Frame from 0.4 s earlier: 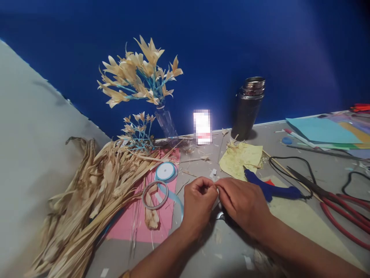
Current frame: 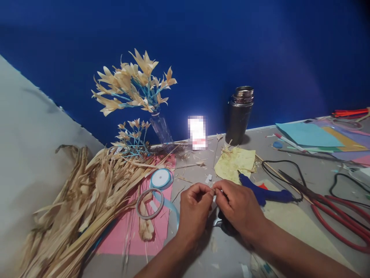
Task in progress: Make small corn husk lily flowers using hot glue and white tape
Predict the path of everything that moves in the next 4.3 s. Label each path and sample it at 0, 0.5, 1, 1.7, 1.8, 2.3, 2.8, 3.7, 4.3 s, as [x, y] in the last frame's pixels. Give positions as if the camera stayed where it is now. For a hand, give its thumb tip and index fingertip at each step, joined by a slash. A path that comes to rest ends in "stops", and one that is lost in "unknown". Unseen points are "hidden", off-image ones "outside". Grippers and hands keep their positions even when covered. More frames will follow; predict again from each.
left hand: [213, 192]/[214, 197] [211, 190]/[211, 196] [212, 190]/[211, 197] [212, 195]/[212, 197] [212, 196]/[214, 198] [213, 193]/[211, 197] [212, 192]/[212, 197] [217, 201]/[214, 204] [213, 194]/[212, 201]
right hand: [218, 188]/[214, 194] [216, 190]/[211, 194] [216, 189]/[214, 194] [217, 189]/[217, 200] [217, 189]/[218, 201] [217, 190]/[216, 197] [212, 186]/[217, 193] [211, 183]/[216, 189] [216, 179]/[221, 186]

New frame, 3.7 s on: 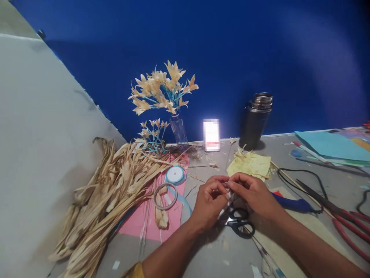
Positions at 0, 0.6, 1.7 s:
small strip of white tape: [228, 192] [229, 190] [221, 187]
left hand: [232, 201]/[228, 203] [228, 194]/[227, 200] [213, 188]/[214, 194]
right hand: [226, 183]/[230, 190] [232, 180]/[235, 187] [240, 168]/[247, 175]

